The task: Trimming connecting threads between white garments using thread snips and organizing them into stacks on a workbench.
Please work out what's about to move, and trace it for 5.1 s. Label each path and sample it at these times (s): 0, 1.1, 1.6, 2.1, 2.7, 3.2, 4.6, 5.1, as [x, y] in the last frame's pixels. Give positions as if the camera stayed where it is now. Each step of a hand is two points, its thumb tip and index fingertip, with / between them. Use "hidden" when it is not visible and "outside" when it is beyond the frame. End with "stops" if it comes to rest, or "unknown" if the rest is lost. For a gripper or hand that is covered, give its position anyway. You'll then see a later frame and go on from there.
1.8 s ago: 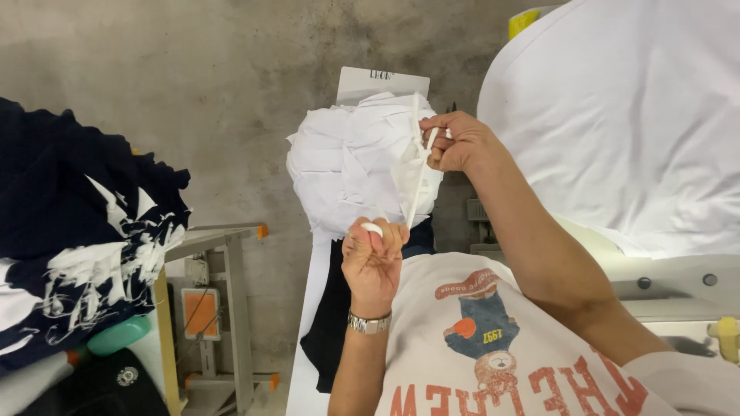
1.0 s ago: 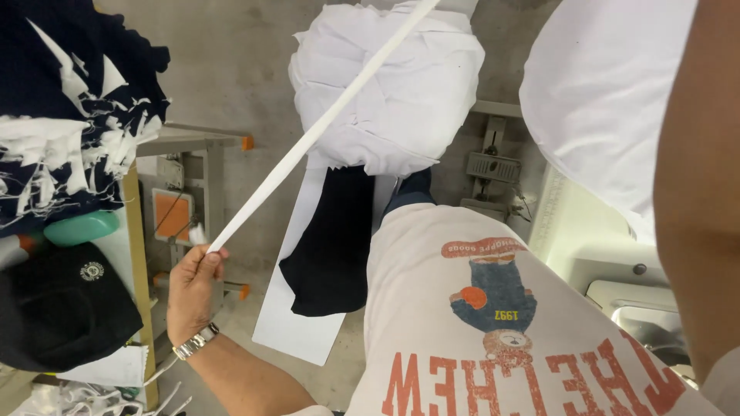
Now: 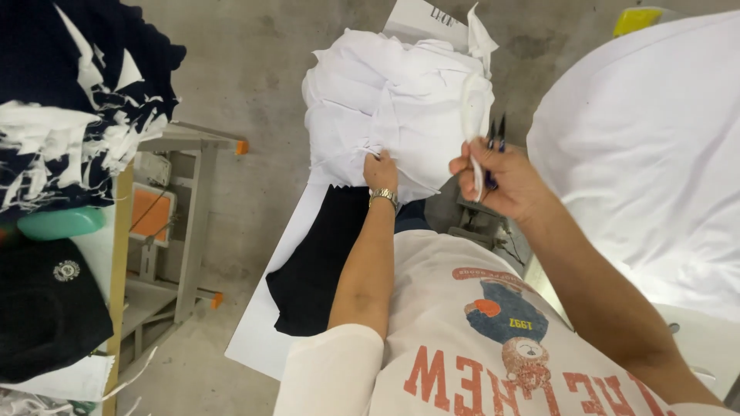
white fabric tie strip: [474, 121] [495, 174] [465, 175] [451, 192] [483, 185] [429, 182] [430, 185] [431, 194]
dark thread snips: [494, 150] [531, 163] [506, 164] [485, 174] [486, 165] [473, 169] [485, 169] [474, 180]
left hand: [385, 152]/[384, 160] [516, 191]/[524, 186] [420, 179]/[412, 194] [440, 202]/[446, 209] [477, 199]/[472, 190] [427, 169]/[423, 167] [408, 164]/[414, 165] [440, 206]/[436, 217]
right hand: [474, 143]/[465, 154] [504, 168]/[499, 164] [477, 166]/[484, 180] [461, 175]/[464, 194] [445, 181]/[448, 160] [444, 179]/[449, 190] [457, 168]/[456, 171] [437, 191]/[431, 191]

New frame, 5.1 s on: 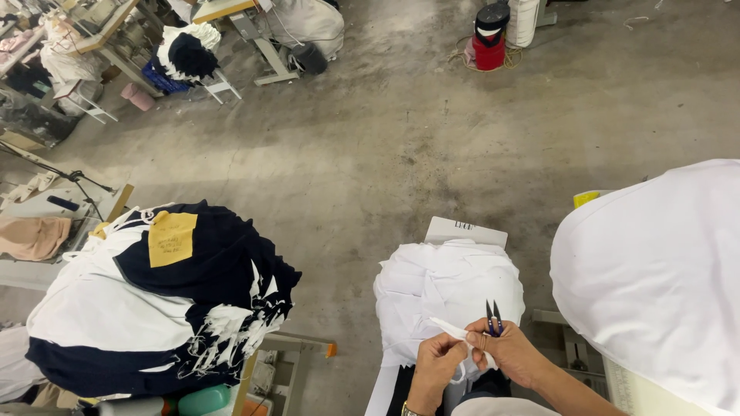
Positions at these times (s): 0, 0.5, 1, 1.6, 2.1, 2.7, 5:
white fabric tie strip: [460, 336] [454, 329] [465, 339] [468, 339] [472, 339] [470, 349] [494, 368]
dark thread snips: [494, 322] [478, 337] [482, 323] [483, 318] [483, 319] [486, 318] hidden
left hand: [467, 343]/[466, 352] [460, 337]/[451, 323] [460, 336]/[450, 334] [459, 335]/[460, 352] [473, 342]/[463, 339] [458, 341]/[461, 359] outside
right hand: [466, 334]/[464, 337] [469, 342]/[459, 329] [468, 340]/[469, 341] [471, 330]/[466, 337] [472, 327]/[488, 337] [474, 331]/[473, 342] unknown

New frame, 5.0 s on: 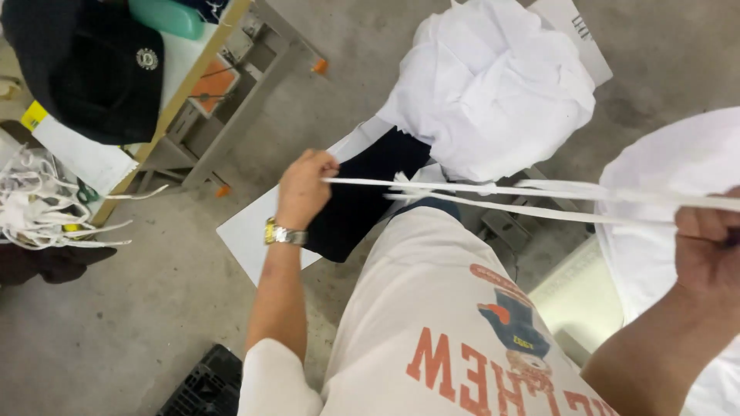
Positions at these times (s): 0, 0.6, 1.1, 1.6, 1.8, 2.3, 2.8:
white fabric tie strip: [509, 194] [312, 207] [348, 238] [261, 241] [250, 266] [249, 309] [289, 213]
dark thread snips: hidden [406, 165] [367, 189] [348, 200] [343, 203] [327, 198] [310, 193]
left hand: [322, 172]/[336, 171] [250, 248]/[256, 248] [254, 284]/[234, 278] [240, 271]/[251, 272] [191, 273]/[203, 283] [148, 335]/[160, 347] [248, 249]/[242, 241]

